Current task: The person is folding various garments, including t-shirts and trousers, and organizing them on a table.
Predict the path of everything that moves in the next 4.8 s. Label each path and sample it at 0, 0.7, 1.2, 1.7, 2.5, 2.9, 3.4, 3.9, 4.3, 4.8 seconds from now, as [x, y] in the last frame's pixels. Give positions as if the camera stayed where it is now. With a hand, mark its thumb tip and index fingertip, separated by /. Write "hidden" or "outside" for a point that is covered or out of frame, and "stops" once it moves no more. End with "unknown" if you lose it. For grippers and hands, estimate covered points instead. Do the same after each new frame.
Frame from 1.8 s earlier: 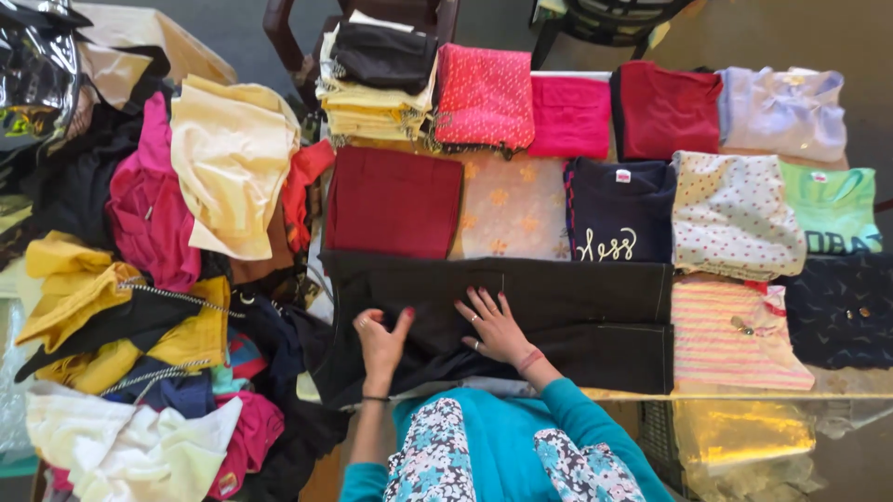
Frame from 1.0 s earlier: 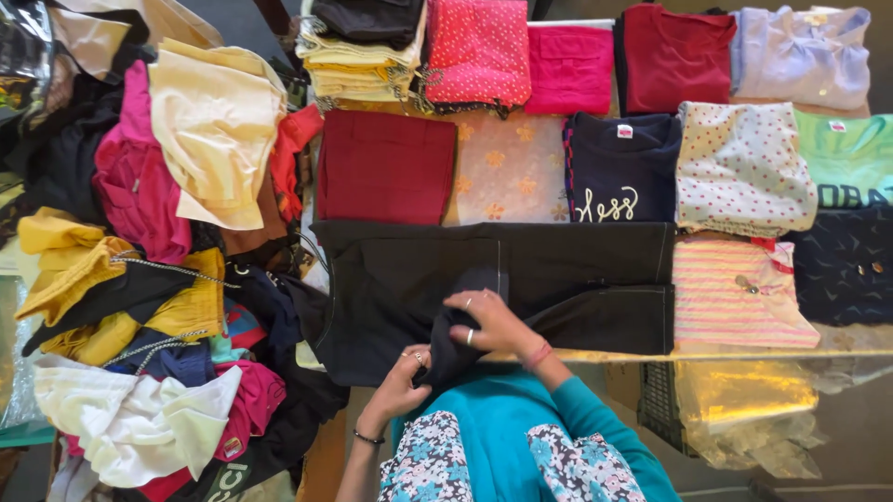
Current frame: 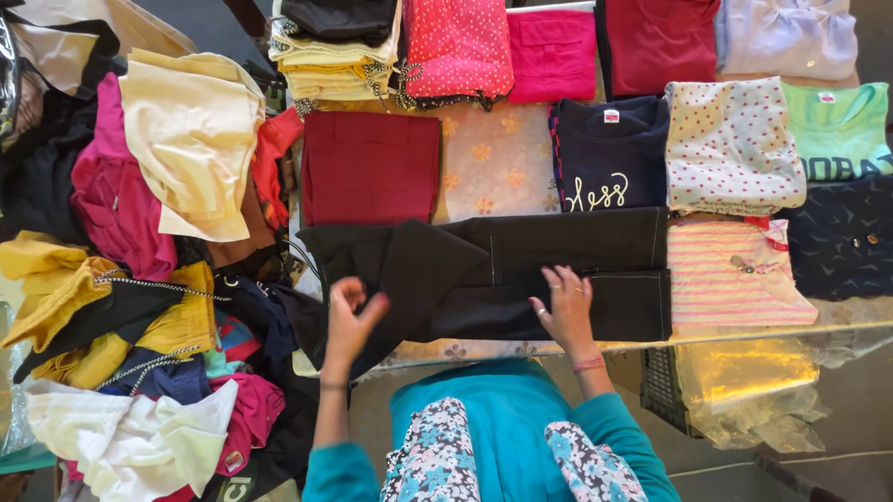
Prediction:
left hand: [385, 301]/[360, 287] [343, 324]/[330, 325] [345, 332]/[335, 321] [327, 305]/[322, 301] [358, 310]/[357, 318] [375, 295]/[380, 300] [377, 308]/[376, 302] [346, 310]/[344, 313] [336, 300]/[334, 312] [412, 283]/[383, 255]
right hand: [533, 300]/[546, 269] [550, 292]/[571, 270] [442, 259]/[446, 241] [475, 223]/[471, 223] [522, 261]/[483, 267] [507, 267]/[489, 277] [519, 297]/[519, 282] [530, 291]/[524, 276] [522, 291]/[532, 265] [482, 303]/[487, 263]

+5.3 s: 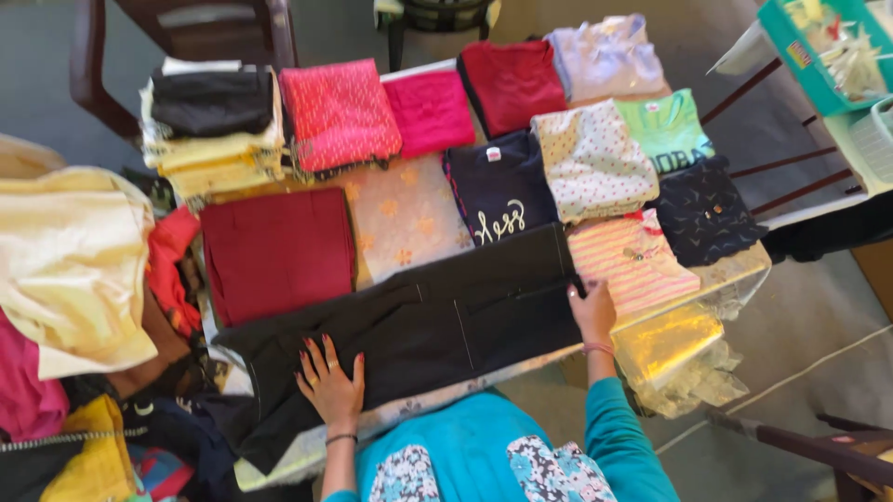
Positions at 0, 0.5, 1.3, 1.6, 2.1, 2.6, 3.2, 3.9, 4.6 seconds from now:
black tunic with white stitching: [412, 335] [415, 337] [463, 333] [457, 340] [416, 353] [414, 348] [416, 348] [458, 326] [479, 323]
left hand: [359, 354]/[324, 335] [362, 361]/[328, 342] [384, 373]/[358, 350] [390, 337]/[379, 318] [397, 326]/[417, 322] [418, 320]/[418, 313] [419, 336]/[398, 332] [498, 319]/[497, 312] [565, 322]/[558, 306]
right hand: [572, 281]/[598, 275] [561, 287]/[579, 278] [622, 285]/[622, 273] [588, 294]/[601, 263] [422, 393]/[423, 342] [476, 331]/[484, 298] [454, 322]/[472, 286] [593, 298]/[595, 285] [596, 314]/[586, 289]

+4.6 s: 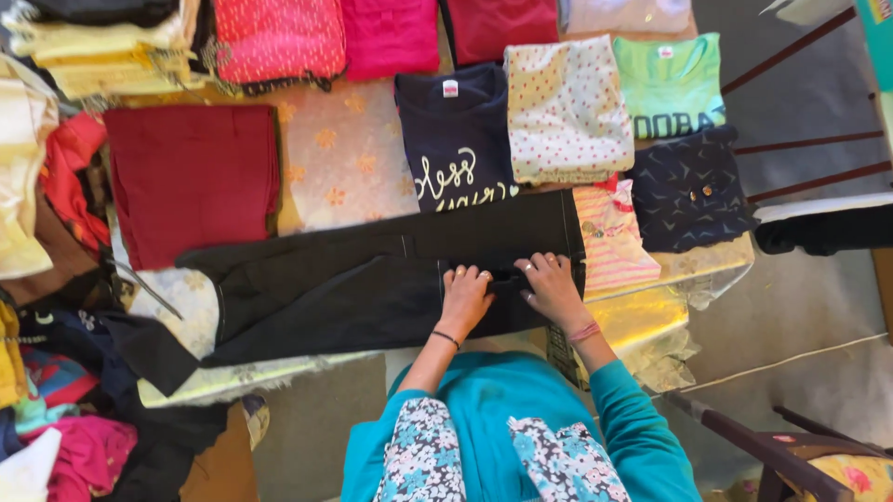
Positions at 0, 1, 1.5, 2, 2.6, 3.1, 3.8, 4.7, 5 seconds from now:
black tunic with white stitching: [398, 282] [403, 297] [409, 295] [394, 306] [338, 301] [331, 304] [322, 301] [319, 296] [327, 294]
left hand: [491, 295]/[488, 278] [473, 287]/[473, 270] [527, 327]/[506, 286] [517, 319]/[499, 285] [378, 291]/[370, 286] [367, 314]/[363, 301] [358, 339]/[339, 312] [215, 376]/[207, 370] [238, 366]/[211, 368]
right hand: [524, 293]/[518, 265] [566, 249]/[582, 227] [571, 269]/[599, 258] [537, 300]/[553, 256] [386, 329]/[380, 299] [378, 290]/[381, 249] [374, 257]/[385, 223] [218, 229]/[225, 226] [222, 241]/[224, 218]

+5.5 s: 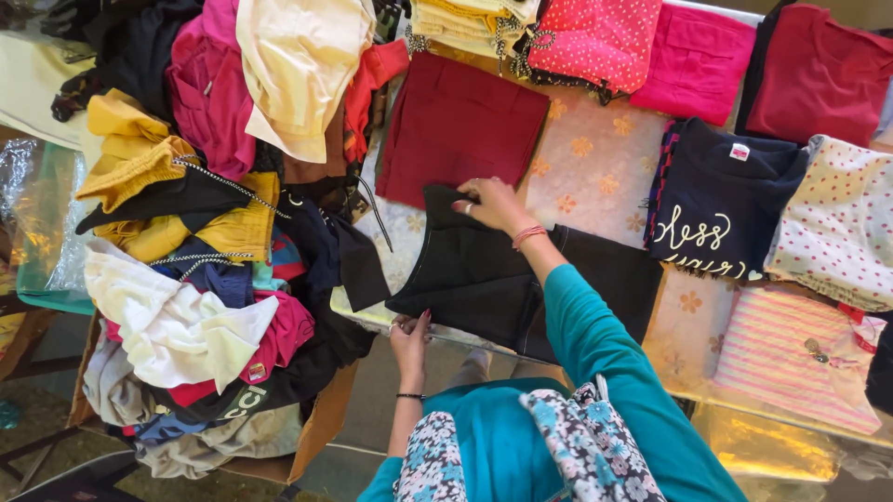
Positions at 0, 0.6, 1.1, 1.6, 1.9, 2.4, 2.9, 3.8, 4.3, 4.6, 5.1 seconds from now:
black tunic with white stitching: [523, 286] [597, 295] [600, 297] [602, 303] [604, 300] [595, 301] [550, 292] [560, 288] [567, 285] [561, 289] [546, 278]
left hand: [423, 311]/[416, 314] [589, 390]/[583, 372] [639, 393]/[642, 379] [584, 290]/[589, 263] [601, 284]/[603, 239] [573, 244]/[564, 225] [481, 280]/[470, 282] [503, 265]/[493, 261] [562, 292]/[562, 246] [526, 280]/[515, 238] [504, 259]/[486, 251]
right hand: [462, 201]/[460, 194] [662, 237]/[646, 234] [689, 260]/[674, 243] [591, 276]/[623, 247] [611, 276]/[649, 249] [618, 354]/[643, 351] [636, 270]/[650, 264] [609, 310]/[618, 321] [568, 291]/[603, 263] [581, 289]/[617, 265] [593, 301]/[608, 300]

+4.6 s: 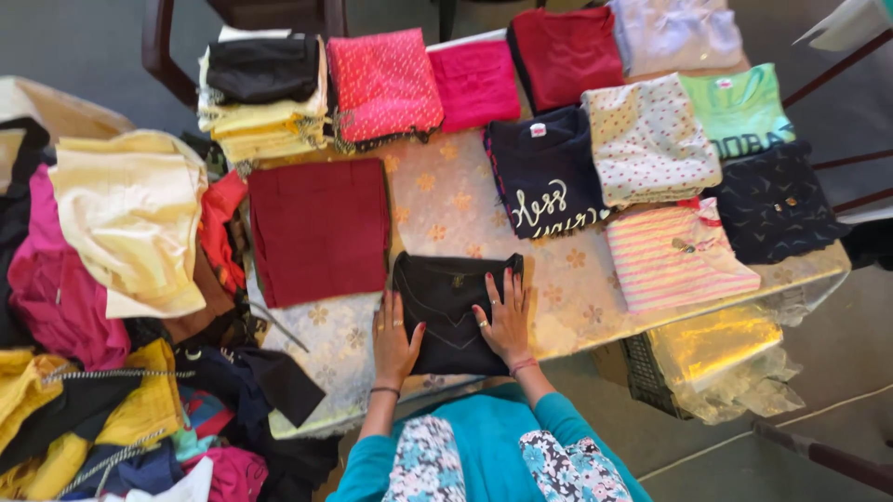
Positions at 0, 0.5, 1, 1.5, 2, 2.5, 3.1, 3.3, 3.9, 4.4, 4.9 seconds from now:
black tunic with white stitching: [455, 315] [450, 313] [452, 326] [479, 320] [481, 310] [480, 322] [467, 304] [465, 301] [445, 203] [449, 227] [453, 262]
left hand: [423, 323]/[395, 292] [405, 315]/[390, 316] [415, 337]/[414, 329] [443, 340]/[441, 334] [455, 355]/[438, 332] [453, 354]/[425, 336] [427, 331]/[417, 317] [432, 323]/[413, 310] [405, 225]/[396, 212] [416, 255]/[403, 242] [408, 286]/[402, 290]
right hand: [472, 306]/[486, 273] [495, 311]/[509, 305] [502, 313]/[504, 299] [533, 313]/[539, 297] [527, 305]/[531, 279] [521, 304]/[524, 288] [520, 288]/[523, 281] [510, 293]/[519, 276] [492, 197]/[500, 181] [490, 239]/[504, 222] [510, 263]/[507, 279]

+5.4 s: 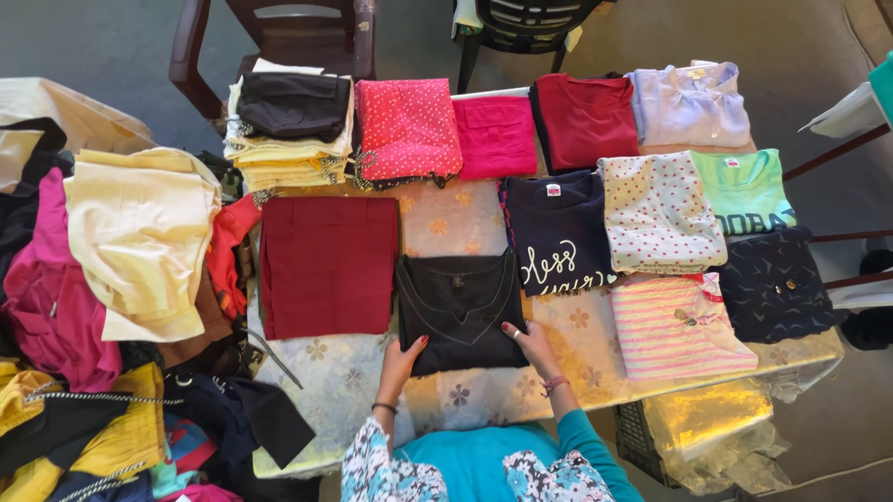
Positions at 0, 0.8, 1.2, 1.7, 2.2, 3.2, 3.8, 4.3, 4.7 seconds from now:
black tunic with white stitching: [460, 311] [465, 319] [469, 315] [468, 316] [452, 313] [433, 317] [434, 323] [461, 309] [471, 313]
folded magenta garment: [494, 135] [494, 135] [503, 133] [507, 105] [292, 50] [305, 117] [309, 115] [293, 101] [293, 101]
right hand: [505, 324]/[501, 326] [536, 157]/[551, 149] [515, 154]/[514, 156] [529, 95]/[525, 85] [334, 68]/[329, 64] [271, 177]/[259, 124] [292, 178]/[259, 135] [507, 312]/[524, 300] [512, 315]/[526, 308]

